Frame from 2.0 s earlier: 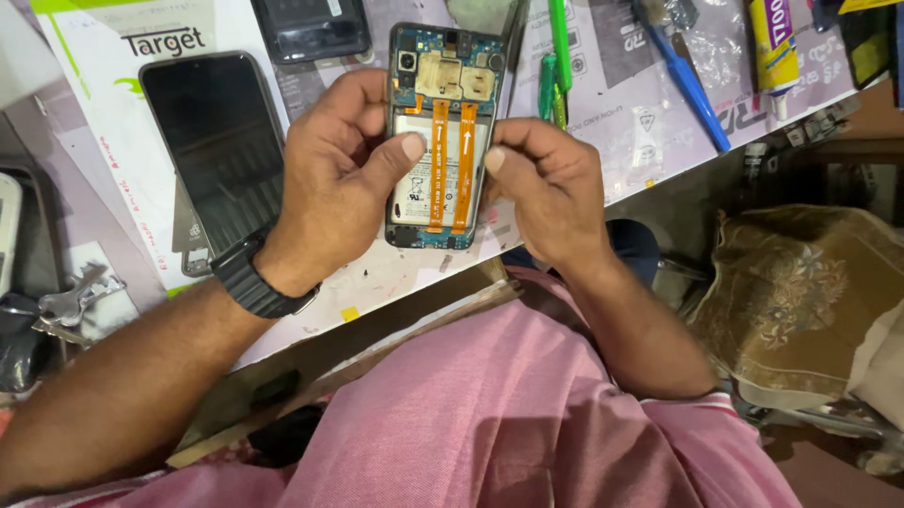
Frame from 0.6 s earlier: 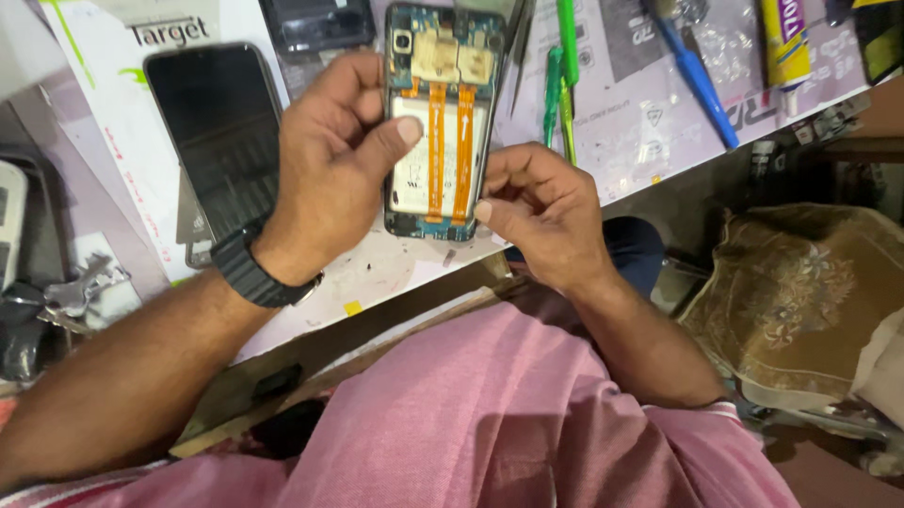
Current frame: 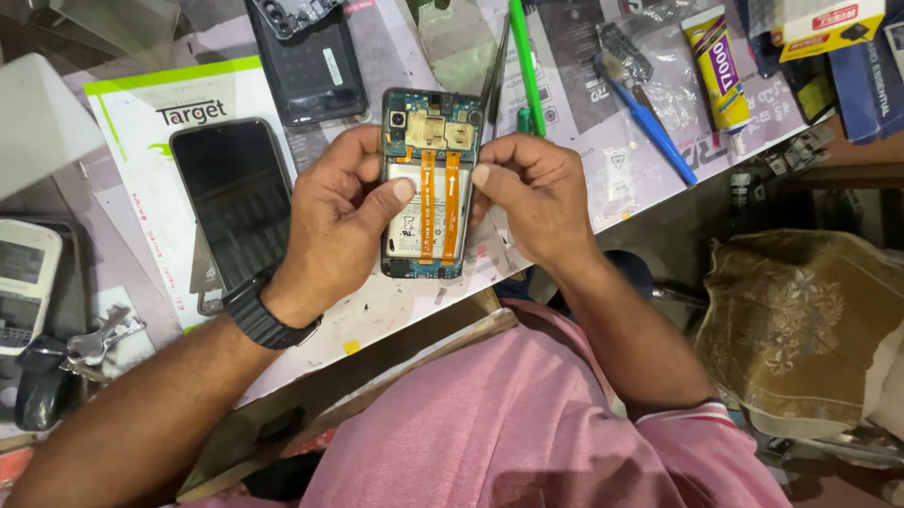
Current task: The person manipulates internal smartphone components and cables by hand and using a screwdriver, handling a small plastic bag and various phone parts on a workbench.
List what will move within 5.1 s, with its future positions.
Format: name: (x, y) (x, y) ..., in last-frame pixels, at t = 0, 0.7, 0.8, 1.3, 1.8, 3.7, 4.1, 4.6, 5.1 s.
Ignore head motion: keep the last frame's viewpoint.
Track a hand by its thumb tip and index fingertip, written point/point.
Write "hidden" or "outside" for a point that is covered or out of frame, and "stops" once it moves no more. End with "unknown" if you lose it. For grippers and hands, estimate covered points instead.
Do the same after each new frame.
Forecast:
opened smartphone with orange cables: (429, 183) (418, 195) (418, 189) (418, 199) (419, 174) (414, 222) stops
black motherboard cover: (294, 11) (294, 11) hidden hidden hidden (411, 92) (398, 171) (406, 171) (416, 179)
left hand: (408, 182)/(413, 142) (401, 186)/(403, 156) (401, 184)/(403, 155) (399, 195)/(380, 161) (396, 237)/(386, 208) (350, 174)/(335, 135) (396, 185)/(383, 156) (398, 183)/(388, 155) (406, 193)/(401, 178)
right hand: (480, 170)/(473, 171) (572, 162)/(563, 156) (583, 169)/(583, 158) (504, 135)/(489, 115) (502, 152)/(506, 140) (466, 118)/(517, 101) (436, 195)/(423, 125) (457, 191)/(464, 188) (444, 232)/(451, 189)

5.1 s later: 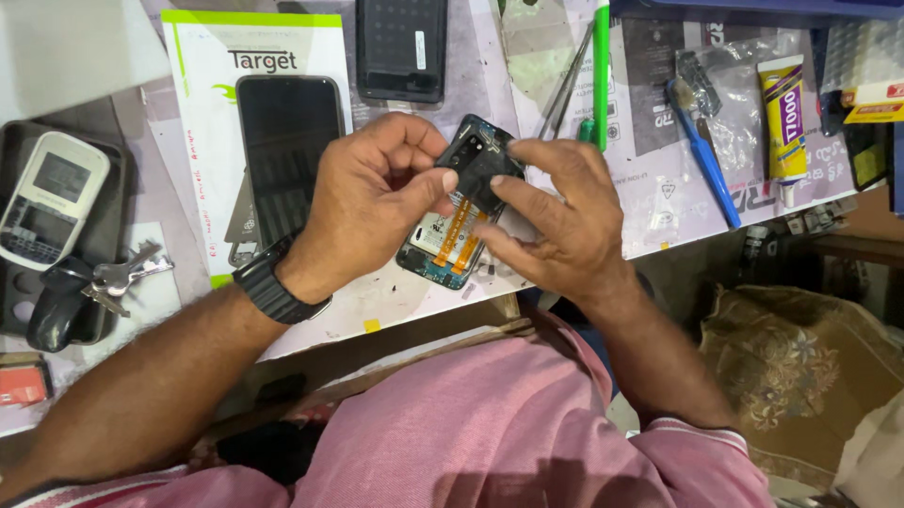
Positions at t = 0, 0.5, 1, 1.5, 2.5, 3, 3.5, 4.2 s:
opened smartphone with orange cables: (458, 206) (462, 198) (461, 199) (460, 199) (469, 194) (479, 195) (471, 199) (476, 203)
black motherboard cover: (482, 162) (515, 142) (495, 154) (489, 152) (500, 148) (512, 149) (492, 163) (486, 175)
left hand: (450, 175)/(448, 158) (441, 204)/(435, 165) (439, 213)/(429, 150) (440, 214)/(431, 148) (413, 254)/(415, 219) (413, 249)/(411, 222) (466, 161)/(457, 153) (464, 162)/(463, 151)
right hand: (478, 224)/(502, 180) (526, 185)/(535, 142) (505, 194)/(514, 149) (500, 194)/(501, 149) (507, 164)/(519, 124) (512, 166)/(540, 143) (505, 181)/(515, 146) (519, 194)/(520, 189)

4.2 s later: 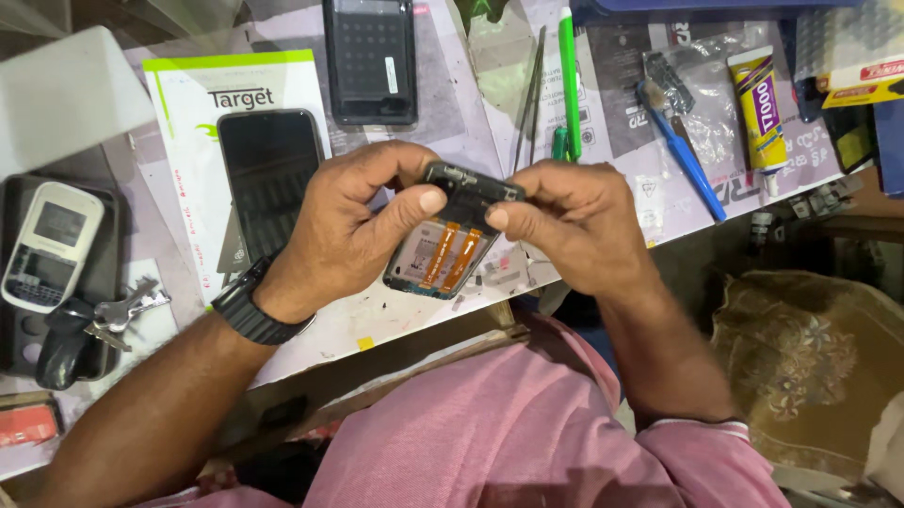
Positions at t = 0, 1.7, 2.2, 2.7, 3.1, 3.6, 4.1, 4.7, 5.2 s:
opened smartphone with orange cables: (451, 233) hidden (462, 187) stops
black motherboard cover: (470, 198) hidden hidden (506, 130) stops
wooden drawer: (370, 381) (370, 381) (352, 382) (366, 389) (410, 334) stops

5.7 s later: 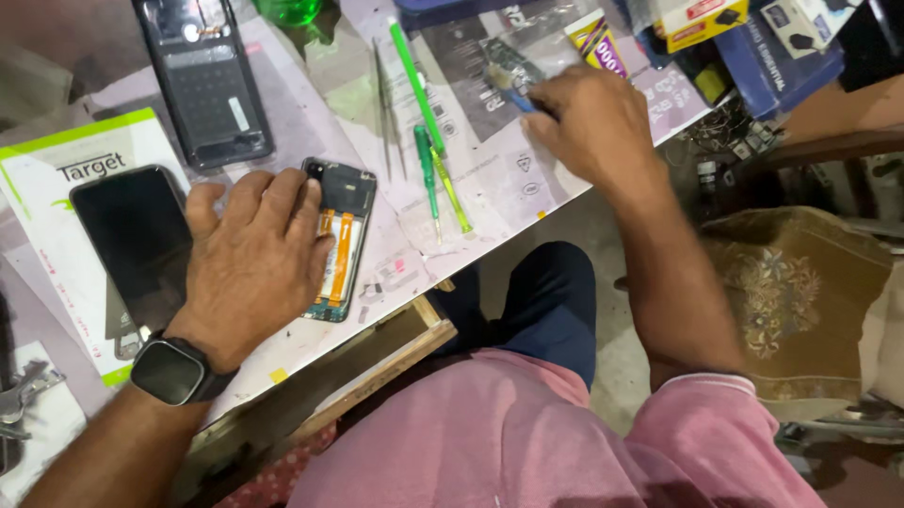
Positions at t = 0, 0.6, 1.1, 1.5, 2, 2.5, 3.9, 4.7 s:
blue toothbrush: (523, 102) (513, 166) stops
T7000 glue tube: (596, 47) (596, 47) (509, 68) (462, 108) (517, 93) (534, 108) hidden hidden
clear plastic bag with parts: (537, 49) (525, 62) (487, 74) (432, 141) (446, 144) (446, 144) (388, 181) (369, 189)
black-screen smartphone: (137, 247) (137, 247) (137, 247) (137, 247) (137, 247) (137, 247) (137, 247) (157, 244)
left hand: (327, 244)/(313, 186) (327, 247)/(308, 185) (330, 244)/(309, 185) (329, 245)/(309, 184) (330, 244)/(309, 183) (332, 244)/(311, 182) (333, 267)/(285, 176) (218, 292)/(119, 259)
right hand: (535, 121)/(537, 95) (512, 98)/(527, 80) (496, 112)/(504, 110) (465, 152)/(467, 136) (537, 135)/(545, 91) (541, 105)/(548, 86) (422, 155)/(409, 151) (370, 178)/(362, 167)

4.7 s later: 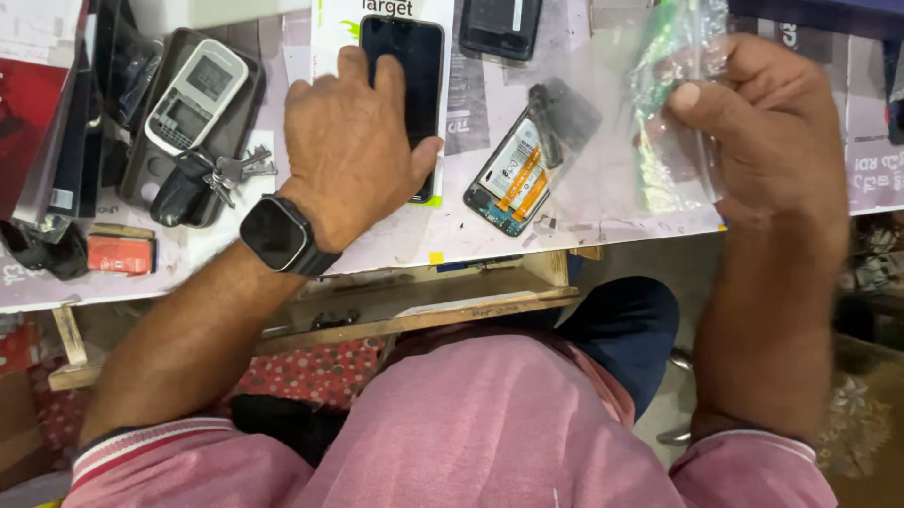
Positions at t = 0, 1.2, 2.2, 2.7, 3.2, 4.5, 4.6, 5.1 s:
opened smartphone with orange cables: (527, 162) (527, 162) (527, 162) (556, 149) (647, 217) stops
black motherboard cover: (562, 113) (562, 113) (562, 113) (573, 104) (686, 104) stops
clear plastic bag with parts: (636, 113) (593, 119) (673, 78) (733, 117) (732, 108) (519, 89) (511, 96) (497, 121)
black-screen smartphone: (405, 85) (322, 62) (336, 137) stops
white and green Target package: (381, 78) (335, 78) (316, 85) stops
black phone back cover: (499, 25) (499, 25) outside (483, 14) outside (557, 14) stops
left hand: (432, 150)/(382, 80) (406, 130)/(327, 11) (537, 72)/(495, 28) (543, 219)/(503, 141) (541, 38)/outside (534, 39)/(510, 72) (531, 47)/(511, 69) (521, 71)/(508, 99)
right hand: (680, 93)/(666, 84) (627, 92)/(613, 84) (715, 49)/(707, 38) (809, 39)/(800, 55) (791, 70)/(770, 74) (553, 99)/(516, 46) (533, 99)/(516, 39) (528, 97)/(540, 78)

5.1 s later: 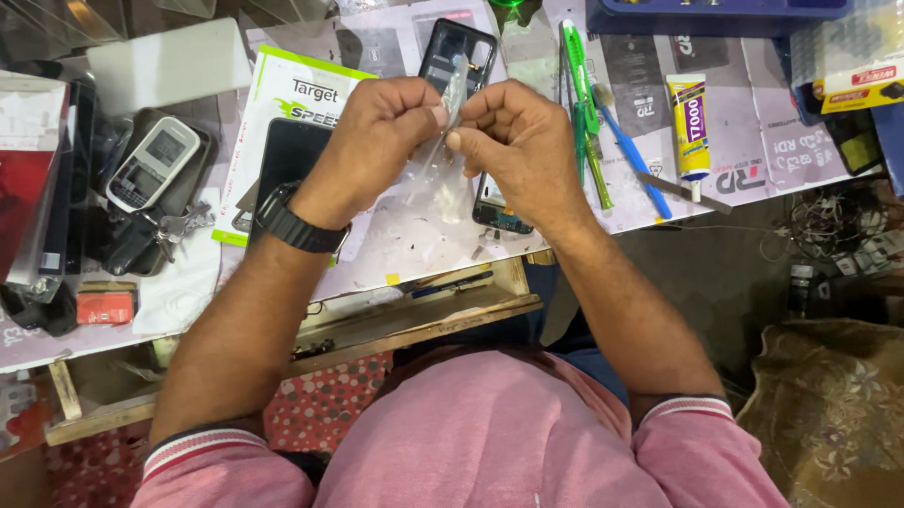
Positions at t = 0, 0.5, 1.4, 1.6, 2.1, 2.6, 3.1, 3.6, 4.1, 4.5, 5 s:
clear plastic bag with parts: (438, 155) (454, 163) (468, 149) (500, 137) (510, 55) (492, 71) (482, 77) (485, 78) (498, 83) (481, 72) (482, 59)
left hand: (445, 112)/(439, 136) (466, 142)/(452, 152) (457, 119)/(448, 132) (484, 125)/(469, 155) (433, 85)/(450, 71) (428, 96)/(447, 69) (424, 97)/(451, 79) (424, 75)/(449, 66) (424, 73)/(451, 58) (423, 69)/(450, 58) (413, 52)/(432, 52)
right hand: (453, 131)/(462, 116) (454, 163)/(456, 131) (488, 166)/(477, 150) (482, 142)/(481, 135) (499, 87)/(512, 58) (479, 87)/(469, 59) (474, 96)/(470, 70) (471, 86)/(460, 79) (463, 122)/(492, 52) (486, 95)/(474, 90) (498, 101)/(493, 76)

